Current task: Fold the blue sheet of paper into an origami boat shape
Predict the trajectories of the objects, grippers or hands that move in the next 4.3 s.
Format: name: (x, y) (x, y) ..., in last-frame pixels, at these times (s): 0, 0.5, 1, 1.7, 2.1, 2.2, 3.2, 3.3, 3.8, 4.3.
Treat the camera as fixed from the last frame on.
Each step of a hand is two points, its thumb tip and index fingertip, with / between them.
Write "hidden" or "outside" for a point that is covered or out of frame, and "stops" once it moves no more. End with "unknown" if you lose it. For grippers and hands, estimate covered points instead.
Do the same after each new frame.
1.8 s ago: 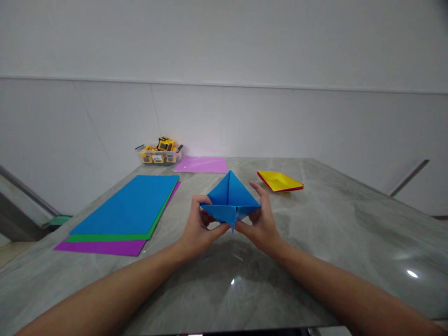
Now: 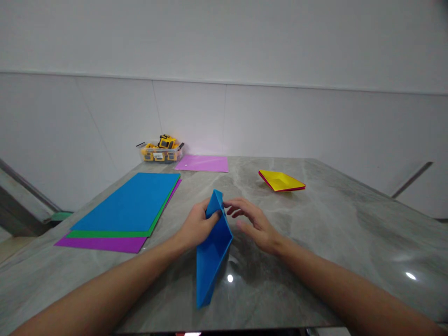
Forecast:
folded blue paper: (213, 246) (216, 258) (245, 249) (251, 256) (252, 263) (252, 262) (256, 275) (253, 275) (251, 274) (248, 267)
left hand: (225, 212)/(227, 211) (236, 224)/(241, 214) (228, 206)/(223, 215) (230, 207)/(221, 217) (231, 211)/(222, 224) (231, 211)/(219, 223) (235, 220)/(223, 228) (234, 219)/(222, 227) (233, 218)/(222, 224) (233, 218)/(221, 223)
right hand: (235, 225)/(223, 206) (225, 224)/(221, 204) (239, 214)/(226, 209) (243, 214)/(230, 214) (232, 220)/(226, 226) (231, 221)/(227, 226) (239, 236)/(229, 229) (237, 231)/(228, 227) (238, 223)/(227, 222) (235, 221)/(226, 222)

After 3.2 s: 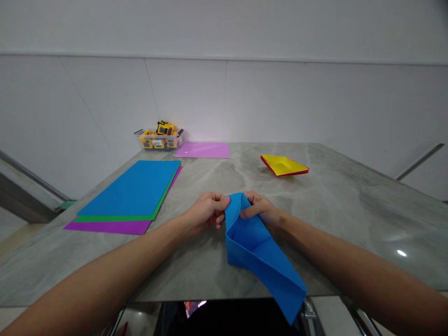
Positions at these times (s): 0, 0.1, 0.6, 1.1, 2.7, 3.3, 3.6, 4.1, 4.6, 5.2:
folded blue paper: (258, 252) (255, 252) (253, 251) (250, 245) (216, 204) (233, 196) (232, 210) (235, 213) (239, 219) (241, 220)
left hand: (237, 203)/(225, 211) (236, 202)/(224, 210) (235, 200)/(224, 207) (235, 201)/(223, 206) (216, 185)/(224, 193) (233, 203)/(224, 174) (234, 212)/(238, 186) (233, 214)/(238, 187) (231, 206)/(235, 211) (234, 210)/(241, 212)
right hand: (240, 217)/(231, 212) (239, 212)/(229, 210) (240, 205)/(229, 205) (237, 203)/(227, 205) (244, 182)/(241, 181) (240, 195)/(238, 192) (235, 205)/(239, 208) (237, 203)/(244, 212) (236, 201)/(249, 212) (238, 199)/(245, 206)

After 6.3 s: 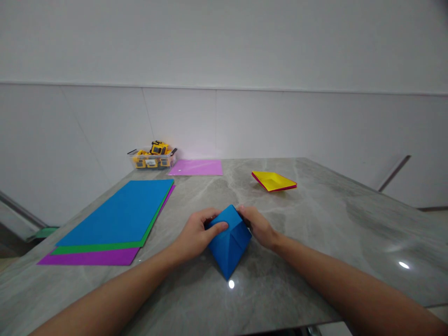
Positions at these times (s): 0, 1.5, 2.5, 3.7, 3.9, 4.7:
folded blue paper: (230, 239) (219, 211) (225, 231) (223, 266) (226, 258) (217, 223)
left hand: (229, 224)/(230, 222) (226, 224)/(217, 200) (213, 205)/(206, 228) (225, 245)/(222, 251) (227, 236)/(226, 243) (218, 211)/(220, 212)
right hand: (237, 208)/(244, 227) (238, 218)/(231, 223) (233, 210)/(235, 216) (229, 243)/(230, 253) (229, 237)/(230, 244) (230, 215)/(232, 227)

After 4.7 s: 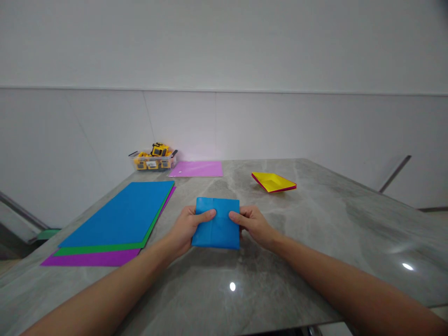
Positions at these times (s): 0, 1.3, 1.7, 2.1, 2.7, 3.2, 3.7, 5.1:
folded blue paper: (217, 224) (226, 212) (227, 215) (219, 215) (219, 221) (223, 226) (226, 236) (207, 227)
left hand: (218, 212)/(220, 213) (221, 213)/(220, 212) (223, 216)/(221, 217) (218, 210)/(215, 216) (203, 195)/(202, 221) (204, 197)/(199, 221) (210, 201)/(204, 227) (193, 191)/(188, 211)
right hand: (229, 216)/(231, 228) (235, 199)/(238, 211) (227, 211)/(226, 206) (223, 217)/(225, 231) (215, 243)/(213, 255) (214, 254)/(221, 257) (213, 272)/(226, 271) (214, 244)/(225, 264)

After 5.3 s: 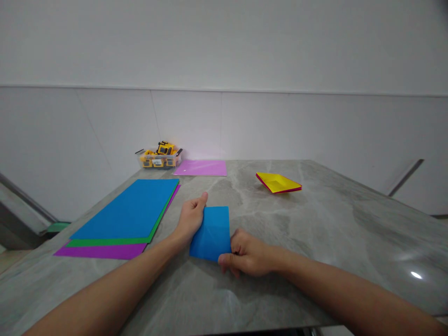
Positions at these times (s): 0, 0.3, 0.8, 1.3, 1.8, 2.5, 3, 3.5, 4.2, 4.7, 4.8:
folded blue paper: (212, 234) (216, 236) (218, 240) (224, 234) (222, 237) (228, 214) (226, 229) (230, 223) (226, 227) (223, 226) (223, 229)
left hand: (208, 192)/(199, 211) (208, 195)/(206, 210) (217, 200)/(207, 218) (226, 219)/(222, 217) (222, 222)/(210, 218) (223, 211)/(223, 213) (224, 216)/(217, 223) (222, 209)/(214, 222) (215, 201)/(207, 222) (225, 216)/(223, 217) (225, 216)/(219, 221)
right hand: (217, 259)/(230, 277) (220, 238)/(235, 255) (224, 229)/(236, 250) (232, 215)/(244, 232) (235, 220)/(244, 237) (242, 198)/(249, 217) (235, 214)/(236, 217) (237, 204)/(241, 215) (235, 208)/(236, 217) (230, 220)/(235, 225) (230, 227)/(231, 229)

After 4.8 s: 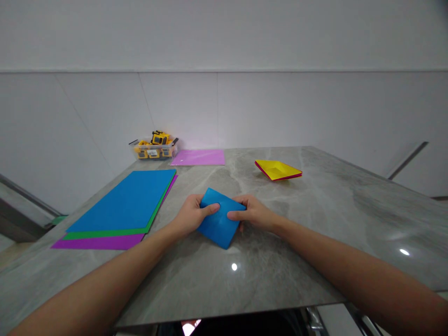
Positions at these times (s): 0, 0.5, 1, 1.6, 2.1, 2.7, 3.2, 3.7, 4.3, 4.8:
folded blue paper: (221, 217) (216, 220) (220, 205) (221, 206) (220, 208) (220, 209) (218, 212) (222, 209) (225, 218) (224, 214)
left hand: (223, 205)/(217, 210) (207, 182)/(196, 209) (184, 173)/(192, 200) (226, 208)/(225, 206) (225, 208)/(225, 202) (216, 193)/(214, 194) (209, 186)/(203, 199) (212, 193)/(203, 209) (223, 210)/(209, 222) (223, 209)/(222, 210)
right hand: (227, 216)/(229, 217) (228, 218)/(230, 225) (233, 204)/(235, 212) (221, 221)/(217, 210) (223, 222)/(220, 216) (221, 221)/(221, 218) (221, 226)/(220, 222) (229, 207)/(227, 214) (225, 218)/(227, 221) (228, 211)/(227, 214)

